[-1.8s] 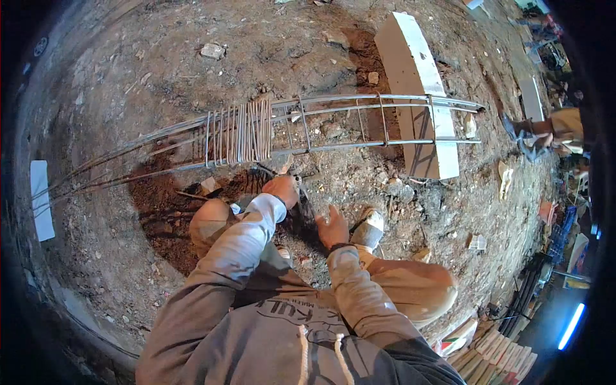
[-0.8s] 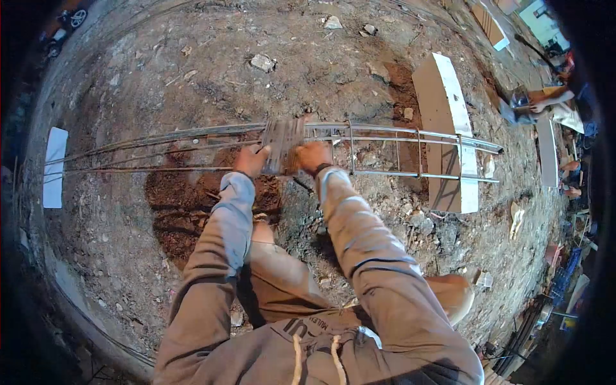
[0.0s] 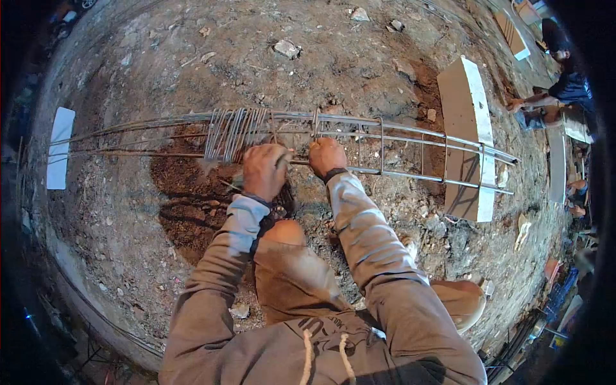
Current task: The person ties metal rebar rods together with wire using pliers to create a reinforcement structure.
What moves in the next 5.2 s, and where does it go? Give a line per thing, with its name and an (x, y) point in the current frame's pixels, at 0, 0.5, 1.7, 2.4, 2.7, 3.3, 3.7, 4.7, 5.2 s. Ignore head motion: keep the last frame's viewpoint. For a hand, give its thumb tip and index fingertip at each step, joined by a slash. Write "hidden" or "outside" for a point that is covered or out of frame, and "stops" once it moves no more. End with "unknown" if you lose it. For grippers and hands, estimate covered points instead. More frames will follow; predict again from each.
left hand: (285, 158)/(284, 151) (272, 164)/(276, 155) (308, 166)/(307, 149) (308, 167)/(309, 156) (309, 165)/(310, 153) (302, 169)/(304, 162) (294, 174)/(301, 171) (296, 167)/(301, 166) (296, 152)/(301, 157)
right hand: (314, 143)/(317, 149) (309, 141)/(313, 146) (318, 173)/(312, 164) (315, 172)/(312, 171) (312, 174)/(312, 176) (311, 169)/(313, 168) (310, 168)/(314, 171) stops

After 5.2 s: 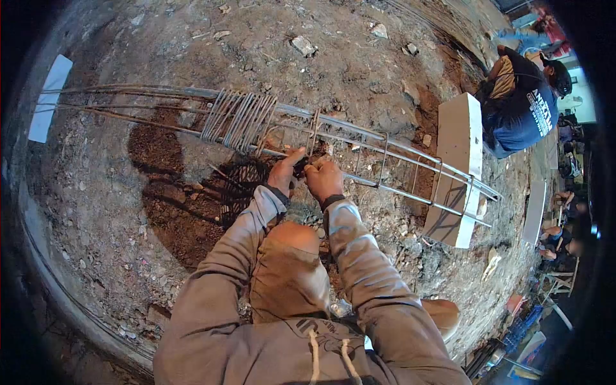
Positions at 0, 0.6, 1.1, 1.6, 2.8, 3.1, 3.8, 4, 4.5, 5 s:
long steel pliers: hidden hidden hidden hidden (335, 221) (338, 225) (351, 186) (355, 173) (342, 163) (341, 162)
right hand: (307, 166)/(313, 168) (307, 158)/(302, 168) (311, 165)/(304, 166) (307, 174)/(310, 167) (330, 235)/(345, 228) (333, 242)/(339, 236) (387, 218)/(371, 187) (379, 193)/(375, 171) (365, 181)/(360, 146) (366, 175)/(354, 141)

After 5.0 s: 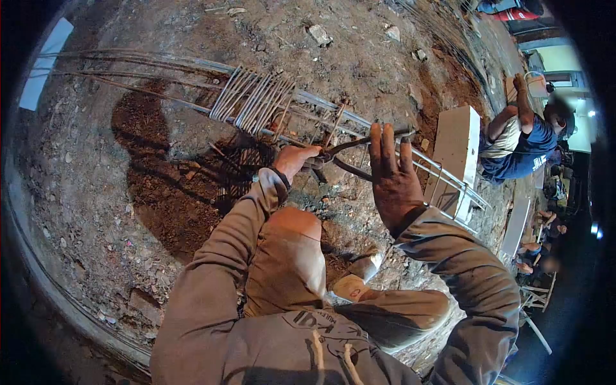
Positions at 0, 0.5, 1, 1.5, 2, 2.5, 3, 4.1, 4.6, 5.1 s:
long steel pliers: (358, 156) (345, 175) (325, 198) (303, 198) (312, 185) (312, 197) (317, 196) (302, 205) (311, 206) (353, 218)
left hand: (316, 148)/(320, 151) (316, 147)/(318, 156) (313, 148)/(314, 157) (323, 168)/(310, 171) (330, 187)/(334, 194) (335, 189)/(331, 194) (339, 185)/(338, 194) (333, 176)/(332, 186) (337, 177)/(333, 180) (350, 173)/(355, 176)
right hand: (385, 173)/(379, 138) (360, 204)/(367, 201) (338, 214)/(326, 224) (325, 214)/(305, 221) (315, 229)/(326, 223) (319, 234)/(315, 236) (328, 235)/(343, 223) (326, 227)/(311, 239) (330, 230)/(321, 229) (370, 248)/(374, 233)

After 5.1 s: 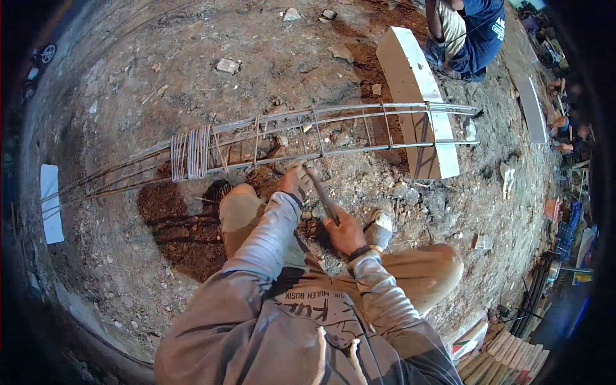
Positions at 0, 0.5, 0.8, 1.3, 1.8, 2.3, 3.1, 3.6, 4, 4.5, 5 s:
long steel pliers: (323, 197) (337, 191) (336, 192) (320, 201) (342, 206) stops
long rebar cage: (231, 145) (231, 145) (231, 145) (231, 145) (231, 145) (231, 145) (231, 145) (231, 145) (231, 145) (231, 145) (254, 147)
left hand: (298, 162)/(307, 161) (312, 153)/(316, 148) (312, 157)/(316, 151) (310, 156)/(315, 158) (332, 181)/(332, 184) (316, 197)/(308, 195) (399, 185)/(396, 190) (382, 212)/(382, 214) (374, 204)/(376, 203) (327, 137)/(320, 126) (310, 117)/(312, 103)
right hand: (327, 220)/(328, 205) (341, 206)/(344, 193) (345, 205)/(346, 190) (334, 217)/(338, 201) (367, 256)/(374, 236) (406, 237)/(410, 229) (420, 191)/(421, 189) (410, 181)/(411, 176) (384, 180)/(376, 183) (355, 154)/(350, 156) (324, 139)/(325, 139)

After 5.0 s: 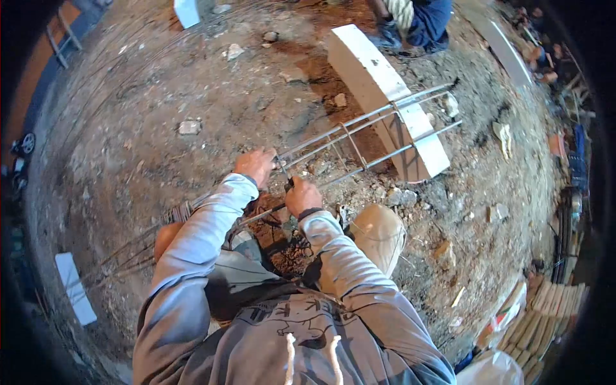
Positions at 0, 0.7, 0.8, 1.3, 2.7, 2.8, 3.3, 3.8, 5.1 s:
long rebar cage: (236, 204) (234, 197) (237, 198) (236, 191) (228, 191) (222, 196) (195, 215) (176, 237) (133, 257)
left hand: (272, 168)/(269, 152) (274, 164)/(268, 155) (274, 163)/(266, 156) (270, 150)/(267, 154) (273, 142)/(273, 155) (273, 142)/(271, 152) (142, 164)/(145, 170) (143, 294)/(145, 294) (106, 263)/(110, 263)
right hand: (293, 186)/(295, 183) (293, 194)/(296, 191) (292, 192)/(296, 189) (284, 179)/(288, 177) (284, 151)/(289, 153) (288, 167)/(295, 168) (269, 200)/(275, 202) (271, 214)/(279, 221) (134, 241)/(132, 239)

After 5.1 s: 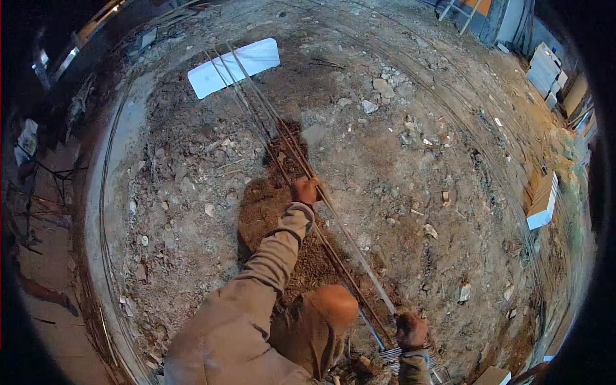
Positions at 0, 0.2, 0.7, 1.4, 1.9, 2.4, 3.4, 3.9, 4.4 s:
long rebar cage: (364, 294) (364, 291) (368, 285) (385, 303) (372, 291) (353, 279) stops
left hand: (310, 178)/(311, 186) (304, 172)/(305, 182) (333, 169)/(325, 176) (335, 192)/(329, 184) (312, 210)/(312, 199) (292, 199)/(289, 198) (294, 200)/(300, 212) (324, 178)/(310, 182) (321, 177)/(317, 186)
right hand: (401, 323)/(404, 320) (404, 320)/(406, 320) (406, 308)/(408, 306) (405, 321)/(410, 316) (376, 309)/(389, 289) (382, 300)/(386, 289) (380, 298)/(387, 294) (382, 299)/(387, 294) (377, 298)/(382, 291)

